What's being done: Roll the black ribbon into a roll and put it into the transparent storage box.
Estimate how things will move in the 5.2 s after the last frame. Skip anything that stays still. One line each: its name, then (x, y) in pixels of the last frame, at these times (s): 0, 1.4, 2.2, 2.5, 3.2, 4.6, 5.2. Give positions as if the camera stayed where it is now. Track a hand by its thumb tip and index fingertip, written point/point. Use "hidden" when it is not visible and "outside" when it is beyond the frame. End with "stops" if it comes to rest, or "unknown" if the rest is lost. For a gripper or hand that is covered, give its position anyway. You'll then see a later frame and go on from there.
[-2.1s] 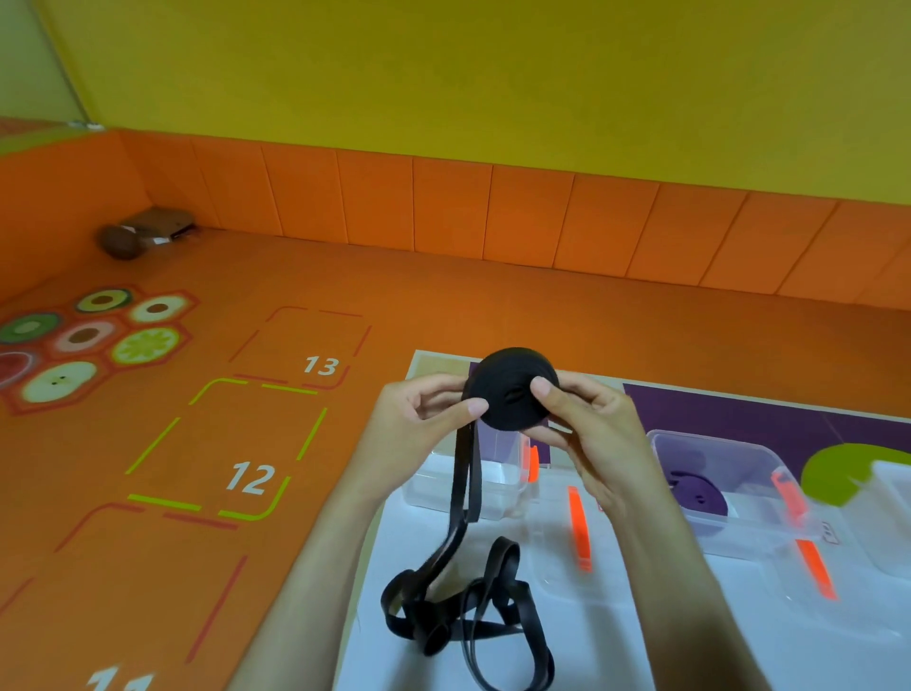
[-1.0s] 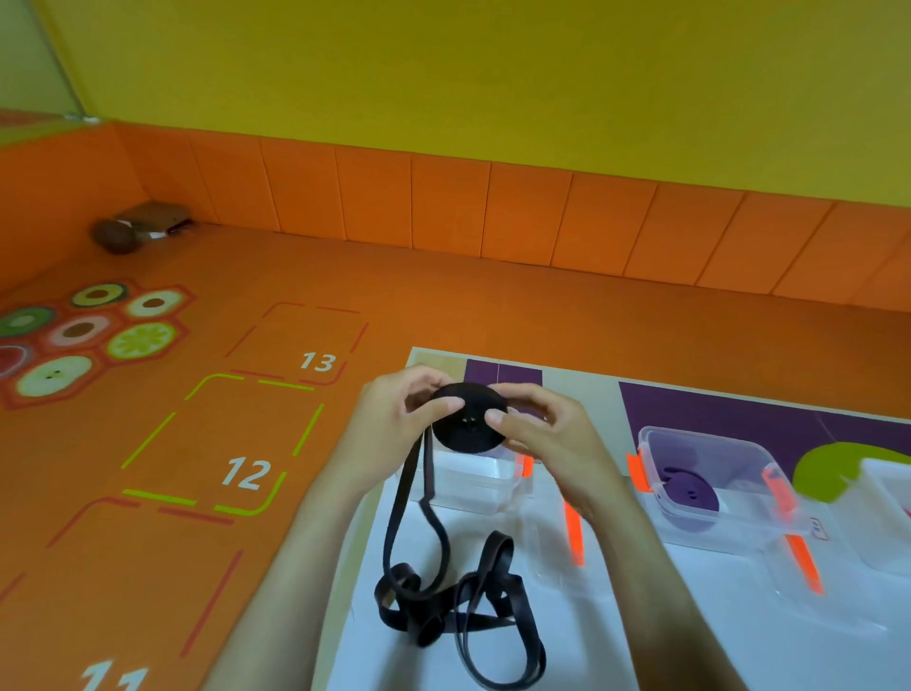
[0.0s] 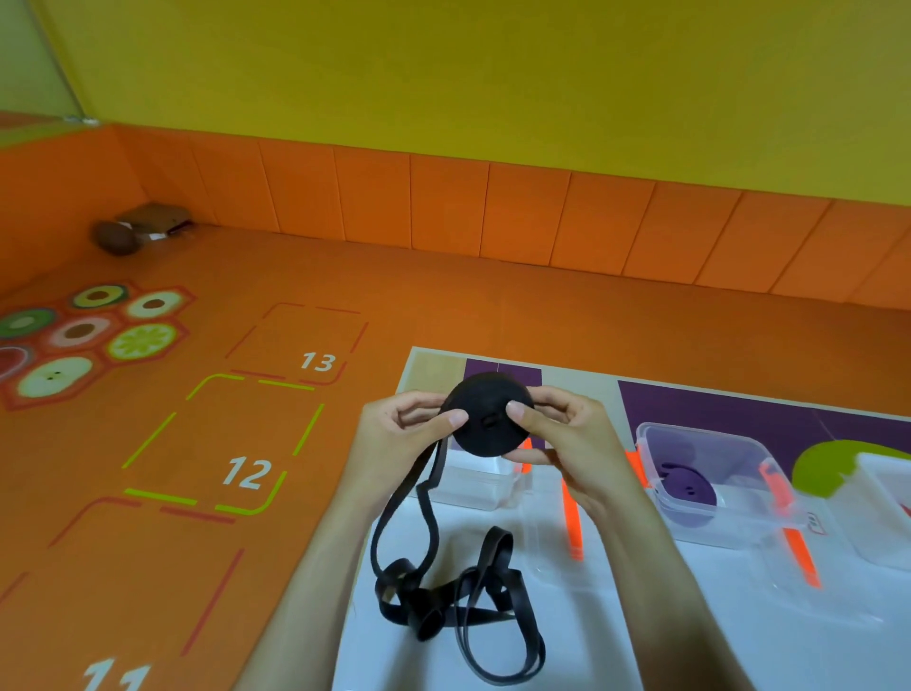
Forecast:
narrow black ribbon roll: (488, 415) (478, 412) (492, 430) (489, 433) (508, 456) (540, 437) (495, 454)
left hand: (461, 413)/(458, 397) (451, 407)/(439, 407) (462, 419)/(464, 412) (459, 420)/(467, 415) (453, 458)/(444, 447) (379, 474)/(393, 486) (473, 443)/(468, 400)
right hand: (510, 409)/(508, 399) (507, 413)/(492, 404) (514, 415)/(509, 402) (508, 421)/(506, 409) (509, 425)/(504, 416) (557, 407)/(554, 399) (496, 425)/(493, 414)

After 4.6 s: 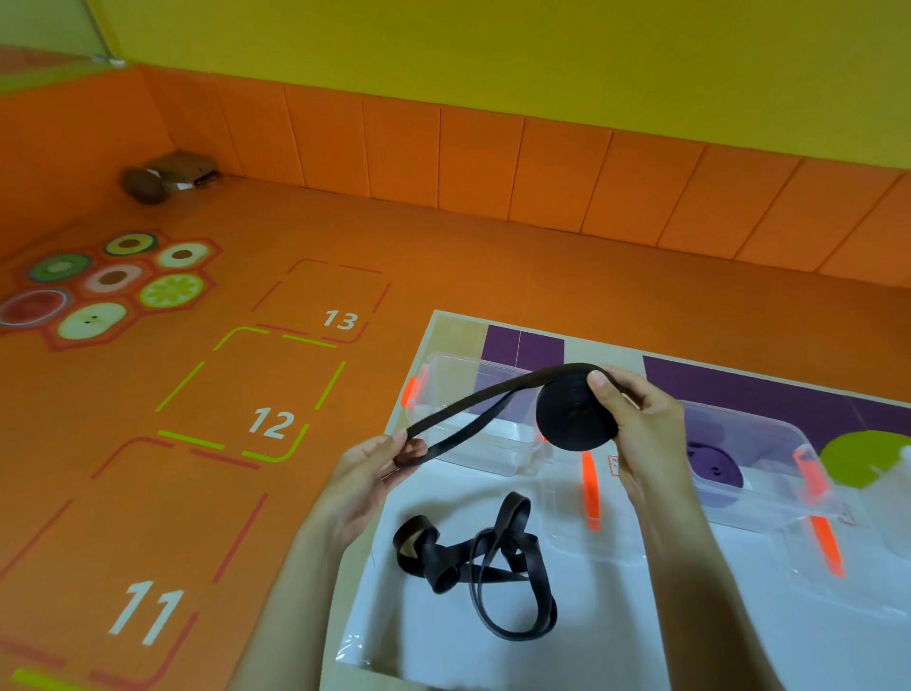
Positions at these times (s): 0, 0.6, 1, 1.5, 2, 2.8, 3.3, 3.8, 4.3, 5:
narrow black ribbon roll: (574, 407) (528, 422) (527, 431) (534, 424) (529, 414) (506, 409) (498, 410) (497, 408) (498, 428) (482, 417)
left hand: (405, 433)/(418, 446) (506, 410)/(503, 364) (501, 417)/(499, 402) (507, 404)/(501, 388) (489, 396)/(486, 383) (466, 398)/(460, 380) (462, 402)/(462, 376) (456, 399)/(455, 378) (463, 410)/(455, 402) (442, 400)/(445, 385)
right hand: (595, 378)/(593, 369) (532, 392)/(529, 381) (522, 403)/(535, 359) (554, 394)/(564, 389) (548, 383)/(551, 371) (529, 388)/(557, 391) (527, 399)/(543, 377) (516, 409)/(522, 373) (510, 417)/(509, 405) (495, 417)/(509, 403)

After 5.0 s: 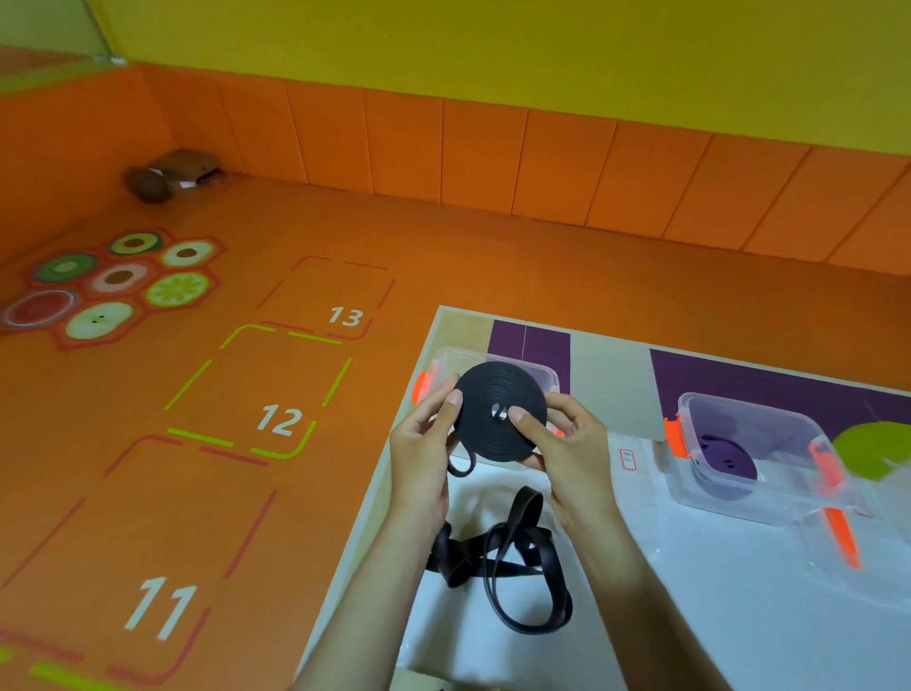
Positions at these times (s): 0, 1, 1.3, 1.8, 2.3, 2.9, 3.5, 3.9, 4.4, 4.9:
narrow black ribbon roll: (500, 412) (520, 433) (523, 410) (527, 385) (495, 400) (489, 423) stops
wide black ribbon: (505, 556) (505, 556) (505, 556) (505, 556) (505, 556) (505, 556) (505, 556) (500, 552) (486, 560) (507, 540)
left hand: (458, 395)/(461, 380) (476, 432)/(474, 424) (488, 408)/(482, 392) (502, 376)/(497, 361) (480, 388)/(475, 381) (474, 413)/(470, 405) (475, 397)/(474, 393) (460, 499)/(469, 483) (425, 559)/(438, 537) (421, 507)/(441, 487)
right hand: (513, 411)/(526, 398) (540, 447)/(541, 436) (536, 428)/(538, 420) (539, 405)/(534, 391) (511, 402)/(510, 406) (499, 414)/(500, 424) (518, 396)/(511, 389) (535, 517)/(531, 499) (529, 535)/(526, 528) (547, 502)/(550, 495)

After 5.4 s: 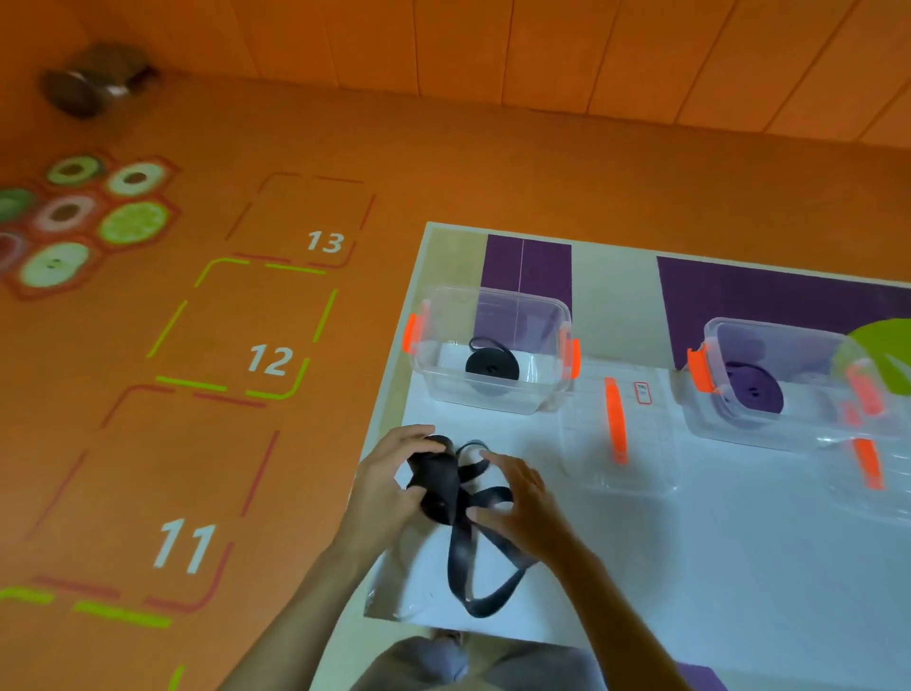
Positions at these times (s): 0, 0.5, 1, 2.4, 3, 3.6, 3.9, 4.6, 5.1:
wide black ribbon: (460, 510) (441, 490) (465, 475) (433, 453) (442, 439) (406, 315) (384, 261) outside (384, 273)
left hand: (408, 492)/(441, 451) (355, 405)/(380, 371) (431, 408)/(444, 369) (432, 325)/(402, 325) (417, 359)/(438, 351) (277, 120)/(328, 141) outside/(248, 9) outside outside/(447, 88)
right hand: (472, 513)/(482, 458) (526, 510)/(520, 490) (446, 431)/(446, 405) (402, 386)/(408, 403) (420, 386)/(407, 381) (372, 364)/(387, 299) (377, 303)/(404, 263) outside (402, 245)/(422, 54)

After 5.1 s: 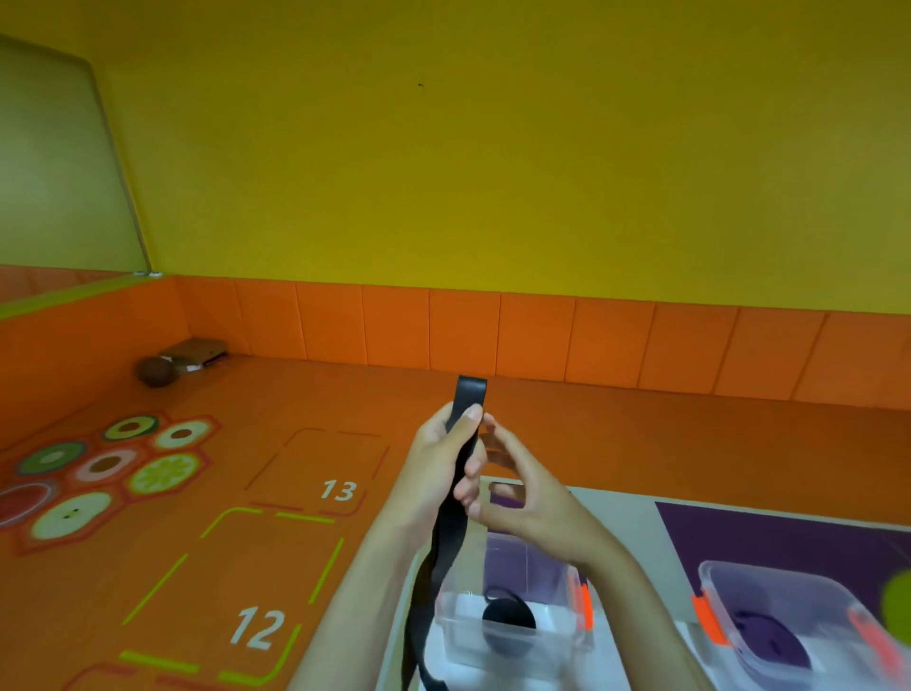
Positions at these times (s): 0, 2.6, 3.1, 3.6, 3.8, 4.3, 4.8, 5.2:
wide black ribbon: (451, 520) (467, 510) (468, 542) (463, 564) (475, 559) (467, 583) (474, 541) (466, 466)
right hand: (466, 504)/(475, 416) (477, 502)/(494, 502) (477, 537)/(493, 525) (486, 555)/(492, 531) (500, 551)/(499, 540) (490, 558)/(490, 552) (511, 518)/(511, 498) (504, 419)/(505, 405)

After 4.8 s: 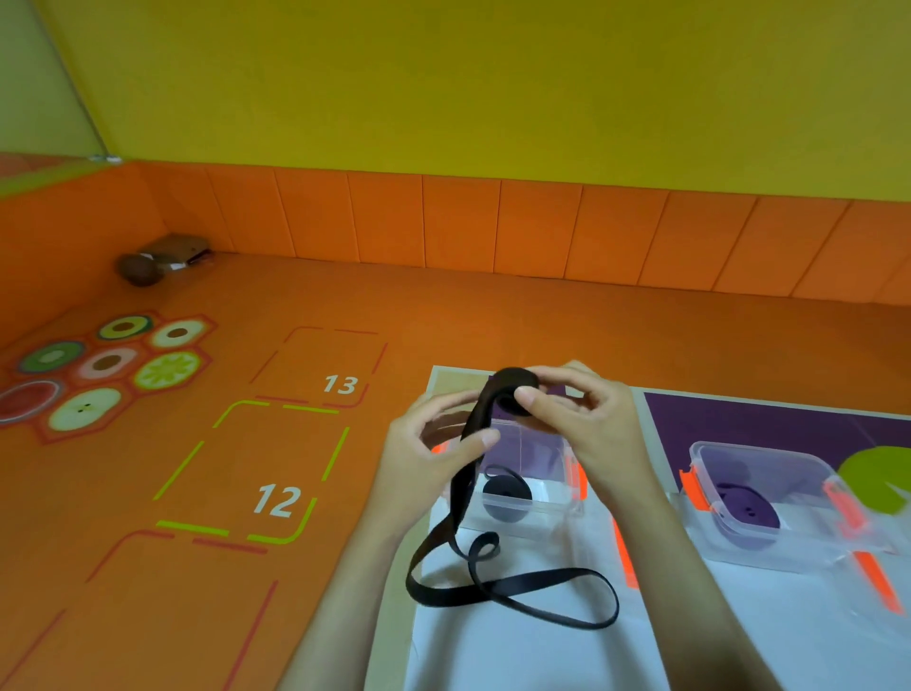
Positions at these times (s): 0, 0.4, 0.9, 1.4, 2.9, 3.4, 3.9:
wide black ribbon: (481, 420) (473, 343) (488, 325) (482, 313) hidden hidden (509, 346)
left hand: (491, 430)/(481, 391) (467, 323)/(478, 304) (470, 377)/(488, 354) (459, 353)/(482, 344) unknown
right hand: (522, 397)/(521, 378) (519, 287)/(519, 272) (522, 252)/(524, 245) (545, 237)/(544, 233) unknown

